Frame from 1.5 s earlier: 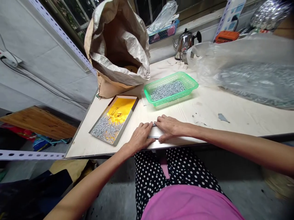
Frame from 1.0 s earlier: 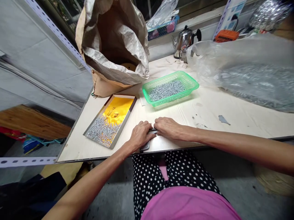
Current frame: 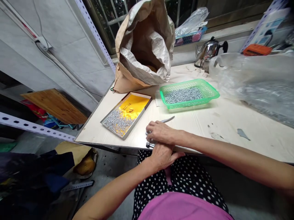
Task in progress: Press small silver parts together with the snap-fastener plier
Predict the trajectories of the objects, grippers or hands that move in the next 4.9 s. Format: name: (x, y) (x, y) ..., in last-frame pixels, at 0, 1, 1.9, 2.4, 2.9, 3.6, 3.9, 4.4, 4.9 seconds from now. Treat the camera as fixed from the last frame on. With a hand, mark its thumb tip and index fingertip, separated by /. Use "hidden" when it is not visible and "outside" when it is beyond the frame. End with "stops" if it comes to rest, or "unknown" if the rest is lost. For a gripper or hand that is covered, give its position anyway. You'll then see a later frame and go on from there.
small silver part: hidden hidden (127, 113) (123, 120) (117, 122) (149, 139) (149, 141) stops
left hand: (184, 156)/(178, 140) (128, 120)/(130, 121) (131, 115)/(131, 116) (126, 121)/(122, 122) (121, 122)/(118, 123) (153, 139)/(147, 142) (154, 140)/(147, 143) (155, 145)/(147, 144) (153, 144)/(147, 144)
right hand: (152, 140)/(152, 140) (150, 109)/(149, 111) (128, 113)/(130, 113) (122, 116)/(122, 118) (122, 116)/(119, 110) (167, 139)/(167, 138) (168, 139)/(168, 140) (168, 139)/(169, 140) (165, 141)/(162, 120)

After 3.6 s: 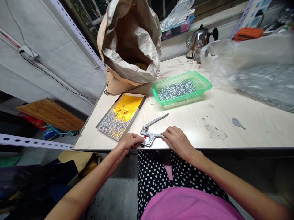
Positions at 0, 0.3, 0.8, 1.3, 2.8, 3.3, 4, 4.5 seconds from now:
silver snap-fastener plier: (151, 134) (152, 134) (151, 135) (152, 135) (159, 132) (158, 129) (149, 137) (147, 132)
small silver part: (144, 140) (145, 141) (145, 142) (145, 142) hidden hidden hidden (147, 109)
left hand: (148, 139)/(143, 143) (149, 140)/(143, 143) (150, 145)/(143, 144) (148, 144)/(143, 144) (163, 136)/(159, 128) (161, 134)/(156, 124) (177, 154)/(171, 137) (161, 146)/(162, 137)
right hand: (163, 137)/(162, 136) (163, 137)/(164, 138) (163, 137)/(164, 138) (161, 140)/(156, 119) (167, 133)/(168, 128) (164, 133)/(163, 123) (144, 138)/(143, 137) (143, 108)/(142, 110)

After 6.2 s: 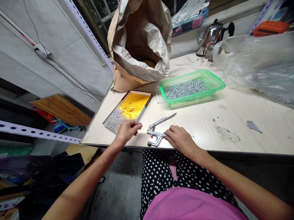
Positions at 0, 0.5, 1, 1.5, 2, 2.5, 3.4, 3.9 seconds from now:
silver snap-fastener plier: (158, 133) (158, 133) (158, 133) (158, 134) (158, 134) (158, 134) (159, 134) (167, 133)
small silver part: (141, 126) (151, 138) (151, 138) (151, 140) (152, 141) (151, 141) (151, 141) hidden
left hand: (141, 125)/(140, 127) (153, 136)/(150, 140) (155, 137)/(147, 142) (156, 140)/(148, 142) (157, 140)/(148, 144) (156, 140)/(149, 143) (157, 140)/(149, 144) (170, 139)/(171, 126)
right hand: (166, 136)/(167, 136) (165, 136)/(167, 136) (166, 137)/(168, 136) (166, 137)/(168, 137) (166, 137)/(168, 137) (167, 139)/(162, 118) (171, 139)/(173, 127) (172, 140)/(172, 128)

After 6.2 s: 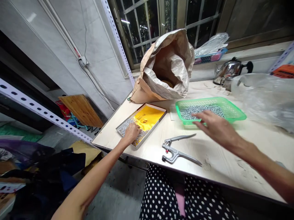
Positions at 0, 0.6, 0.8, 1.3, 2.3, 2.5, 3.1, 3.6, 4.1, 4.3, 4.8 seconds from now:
silver snap-fastener plier: (175, 151) (173, 149) (174, 149) (176, 150) (176, 149) (175, 149) (174, 152) (174, 151) (183, 152) (183, 152) (180, 148)
left hand: (140, 129)/(140, 130) (139, 128)/(139, 131) (137, 128)/(138, 131) (152, 151)/(153, 153) (171, 152)/(165, 156) (169, 154)/(165, 156) (172, 160)/(164, 159) (168, 152)/(163, 155) (183, 160)/(185, 144) (184, 157)/(182, 147) (183, 156)/(181, 142)
right hand: (194, 120)/(192, 116) (179, 153)/(177, 154) (180, 153)/(177, 153) (187, 158)/(183, 154) (188, 156)/(185, 155) (187, 156)/(184, 155) (187, 161)/(181, 135) (187, 157)/(180, 141) (191, 163)/(188, 144) (191, 157)/(191, 152) (186, 157)/(186, 144)

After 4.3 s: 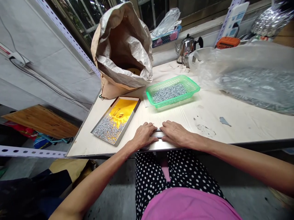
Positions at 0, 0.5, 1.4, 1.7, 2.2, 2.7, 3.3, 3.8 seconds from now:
left hand: (158, 139)/(157, 131) (158, 138)/(155, 127) (185, 150)/(178, 133) (184, 150)/(178, 134) (126, 123)/(128, 122) (120, 123)/(121, 125) (118, 122)/(120, 123) (146, 139)/(145, 139)
right hand: (163, 137)/(163, 133) (160, 138)/(159, 127) (149, 140)/(150, 140) (147, 143)/(149, 143) (162, 81)/(164, 79) (162, 139)/(160, 137) (164, 139)/(160, 134) (164, 139)/(161, 134)

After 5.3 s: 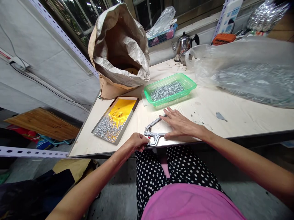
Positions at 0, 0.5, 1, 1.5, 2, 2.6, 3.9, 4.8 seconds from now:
silver snap-fastener plier: (155, 134) (155, 134) (160, 132) (162, 130) (160, 128) (152, 134) stops
left hand: (150, 141)/(148, 143) (150, 141)/(147, 143) (161, 140)/(162, 129) (163, 134)/(162, 127) (162, 134)/(160, 127) (177, 148)/(173, 134) (115, 123)/(117, 125) (147, 138)/(144, 142)
right hand: (165, 138)/(160, 117) (165, 136)/(159, 120) (165, 135)/(157, 122) (168, 132)/(168, 128) (165, 133)/(165, 125) (156, 123)/(154, 122) (157, 136)/(156, 136) (159, 136)/(161, 137)

